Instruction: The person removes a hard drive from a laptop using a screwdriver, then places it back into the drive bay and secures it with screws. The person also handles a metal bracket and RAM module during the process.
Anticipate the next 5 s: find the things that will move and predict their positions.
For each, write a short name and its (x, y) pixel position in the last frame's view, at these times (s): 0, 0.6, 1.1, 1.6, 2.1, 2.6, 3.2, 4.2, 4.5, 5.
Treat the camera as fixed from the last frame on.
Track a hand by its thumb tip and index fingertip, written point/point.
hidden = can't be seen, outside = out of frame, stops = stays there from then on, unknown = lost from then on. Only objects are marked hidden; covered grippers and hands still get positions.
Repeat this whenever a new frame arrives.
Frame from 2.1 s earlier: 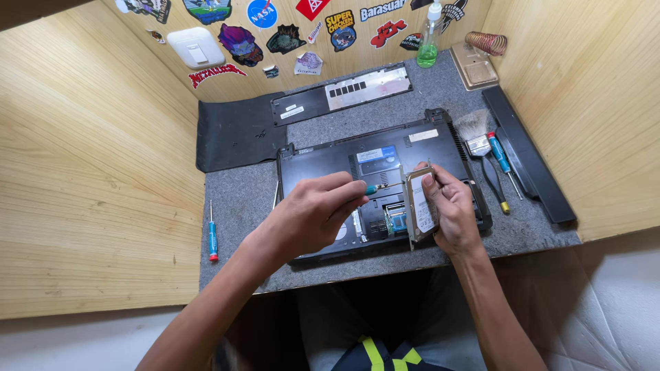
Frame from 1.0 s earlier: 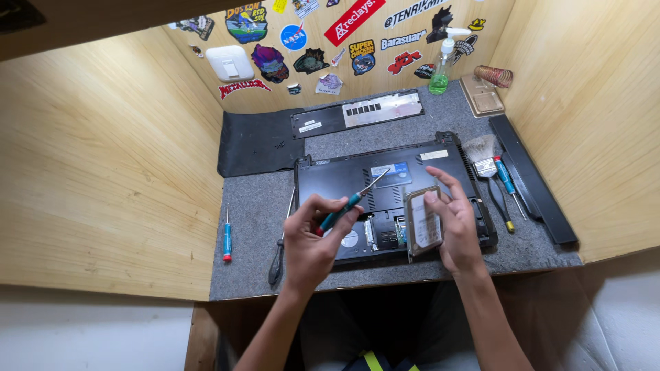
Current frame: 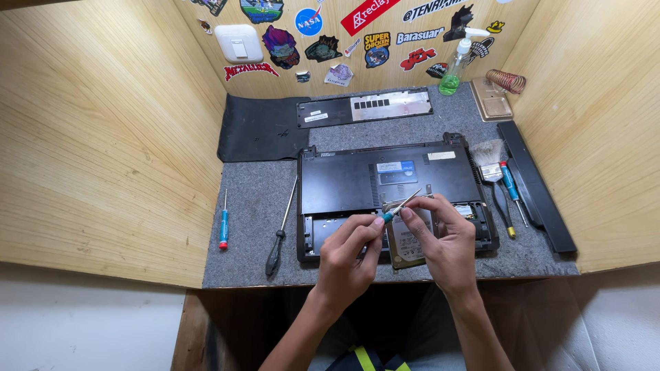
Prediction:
teal screwdriver with red cap: (390, 215) (365, 220) (353, 226) (352, 225) (352, 224) (352, 224) (357, 209) (381, 238) (381, 235) (381, 217)
hard drive in metal bracket: (408, 236) (410, 237) (407, 243) (406, 244) (408, 243) (408, 243) (413, 236) (433, 218) stops
left hand: (380, 231)/(381, 231) (361, 231)/(362, 225) (347, 233)/(351, 223) (343, 233)/(351, 224) (345, 230)/(354, 225) (348, 227)/(356, 224) (352, 211)/(356, 204) (379, 243)/(380, 236) (378, 241)/(392, 244) (390, 217)/(386, 213)
right hand: (406, 212)/(402, 210) (409, 217)/(405, 212) (401, 226)/(397, 222) (399, 226)/(396, 221) (402, 226)/(399, 220) (401, 227)/(398, 221) (406, 221)/(403, 210) (438, 197)/(437, 191) (441, 197)/(440, 190) (435, 196)/(436, 189)

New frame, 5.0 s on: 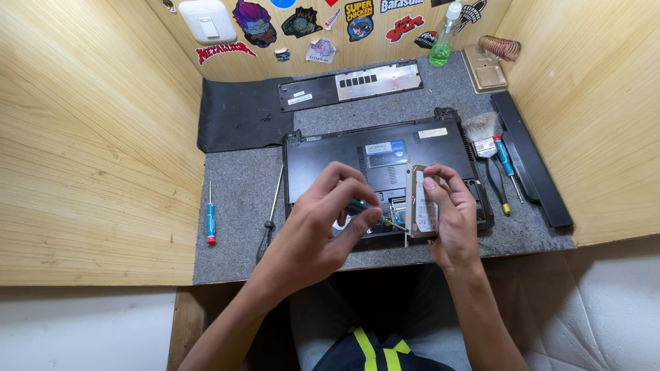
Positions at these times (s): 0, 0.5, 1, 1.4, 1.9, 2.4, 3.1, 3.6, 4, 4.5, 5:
teal screwdriver with red cap: (368, 212) (371, 222) (376, 224) (380, 218) (392, 218) (373, 215) (389, 221) (404, 228) (399, 209) (395, 218) (393, 223)
hard drive in metal bracket: (423, 203) (417, 205) (426, 205) (424, 200) (415, 193) (422, 189) (427, 191) (418, 195) (433, 184) (441, 193) (443, 194)
left hand: (378, 212)/(373, 208) (366, 230)/(388, 221) (379, 230)/(383, 220) (396, 244)/(388, 208) (368, 218)/(380, 228) (367, 216)/(362, 222) (358, 220)/(385, 216) (378, 228)/(378, 231) (394, 209)/(391, 195) (380, 221)/(392, 218) (376, 228)/(398, 218)
right hand: (428, 181)/(428, 173) (424, 183)/(426, 175) (438, 184)/(438, 178) (431, 178)/(430, 171) (419, 175)/(416, 166) (429, 170)/(427, 160) (427, 172)/(426, 166) (415, 175)/(413, 168) (434, 165)/(433, 159) (443, 169)/(442, 165) (441, 171)/(441, 169)

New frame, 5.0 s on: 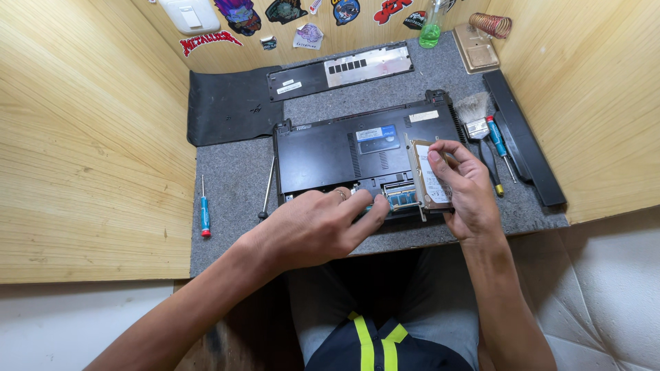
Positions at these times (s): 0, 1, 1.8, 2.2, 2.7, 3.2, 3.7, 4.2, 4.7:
teal screwdriver with red cap: (379, 207) (329, 169) (353, 186) (360, 192) (366, 201) (356, 218) (351, 214) (328, 234) (331, 229)
hard drive in metal bracket: (432, 176) (407, 179) (400, 201) (389, 208) (391, 216) (400, 226) (391, 233) (406, 226) (409, 225)
left hand: (363, 212)/(385, 202) (372, 187)/(347, 193) (344, 190)/(357, 223) (355, 197)/(365, 226) (356, 203)/(356, 240) (346, 213)/(338, 252) (343, 213)/(335, 251) (328, 225)/(322, 256) (334, 226)/(323, 253)
right hand: (430, 154)/(430, 151) (434, 168)/(423, 131) (389, 181)/(394, 174) (372, 187)/(371, 182) (380, 195)/(375, 193) (387, 205)/(379, 204) (372, 214)/(366, 214) (390, 214)/(385, 214) (393, 215)/(388, 215)

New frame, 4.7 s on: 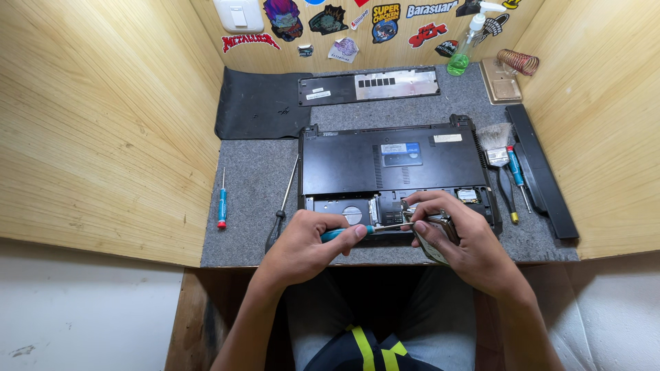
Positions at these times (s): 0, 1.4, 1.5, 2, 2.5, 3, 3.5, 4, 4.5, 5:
teal screwdriver with red cap: (361, 231) (362, 224) (362, 222) (365, 221) (363, 221) (366, 218) (378, 211) (378, 204) (382, 197) (379, 189)
hard drive in metal bracket: (435, 236) (437, 175) (441, 175) (440, 178) (439, 179) (440, 179) (437, 177) (437, 179) (436, 177) (432, 172)
left hand: (365, 228)/(350, 253) (360, 226)/(363, 229) (360, 223)/(362, 228) (365, 222)/(367, 227) (364, 222)/(366, 226) (370, 225)/(369, 215) (379, 223)/(379, 216) (383, 215)/(373, 210) (375, 209)/(385, 202) (381, 194)/(382, 174)
right hand: (421, 225)/(415, 224) (465, 184)/(477, 157) (467, 187)/(483, 160) (458, 195)/(480, 173) (454, 196)/(476, 175) (452, 196)/(484, 166) (460, 178)/(473, 153) (453, 179)/(465, 159) (451, 167)/(458, 151) (446, 159)/(457, 144)

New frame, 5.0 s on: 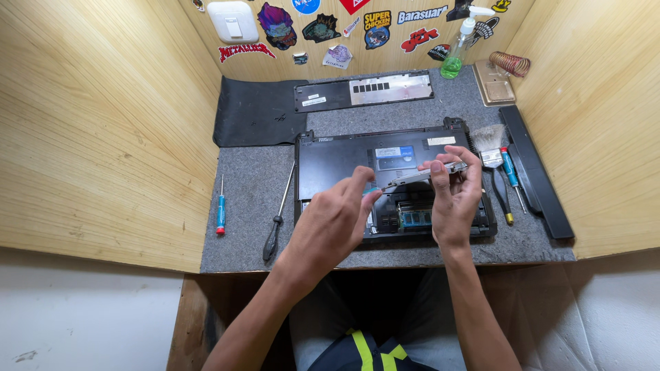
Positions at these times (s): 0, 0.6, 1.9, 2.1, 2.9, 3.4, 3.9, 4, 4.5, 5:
teal screwdriver with red cap: (372, 192) (378, 186) (380, 187) (368, 185) (377, 249) (310, 180) (312, 179) (311, 179) (308, 183) (305, 182)
hard drive in metal bracket: (426, 174) (424, 174) (422, 172) (425, 170) (431, 189) (379, 197) (391, 185) (393, 186) (387, 186) (426, 174)
left hand: (374, 197)/(375, 177) (379, 192)/(382, 178) (357, 191)/(371, 197) (355, 185)/(371, 188) (408, 237)/(372, 237) (356, 182)/(331, 194) (353, 193)/(332, 194) (355, 196)/(332, 195) (345, 201)/(329, 198) (309, 183)/(331, 192)
right hand: (439, 161)/(449, 146) (437, 158)/(449, 145) (435, 154)/(446, 142) (439, 154)/(449, 144) (475, 180)/(458, 155) (397, 192)/(403, 187) (415, 183)/(416, 180) (417, 186)/(424, 181) (409, 180)/(411, 179) (442, 182)/(439, 179)

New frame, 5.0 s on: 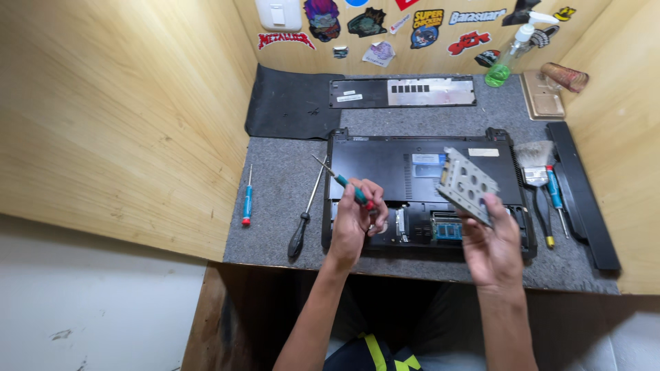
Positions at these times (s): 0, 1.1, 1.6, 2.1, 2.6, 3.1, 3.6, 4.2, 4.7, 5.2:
teal screwdriver with red cap: (344, 183) (294, 171) (292, 177) stops
hard drive in metal bracket: (468, 187) (510, 201) (508, 200) (453, 209) (408, 237) (462, 243) (432, 224) (408, 212) (361, 183) (365, 192)
left hand: (346, 184)/(367, 196) (297, 186)/(292, 178) (296, 187)/(286, 179) (369, 221)/(362, 189) (398, 236)/(396, 223) (346, 217)/(352, 214) (322, 212)/(330, 218) (318, 214)/(324, 218) (334, 203)/(332, 191) (356, 218)/(356, 170)
right hand: (486, 197)/(482, 193) (527, 213)/(547, 209) (528, 211)/(548, 211) (473, 218)/(486, 208) (453, 225)/(408, 225) (494, 260)/(444, 220) (428, 256)/(437, 224) (411, 250)/(426, 197) (387, 194)/(389, 165) (384, 199)/(391, 189)

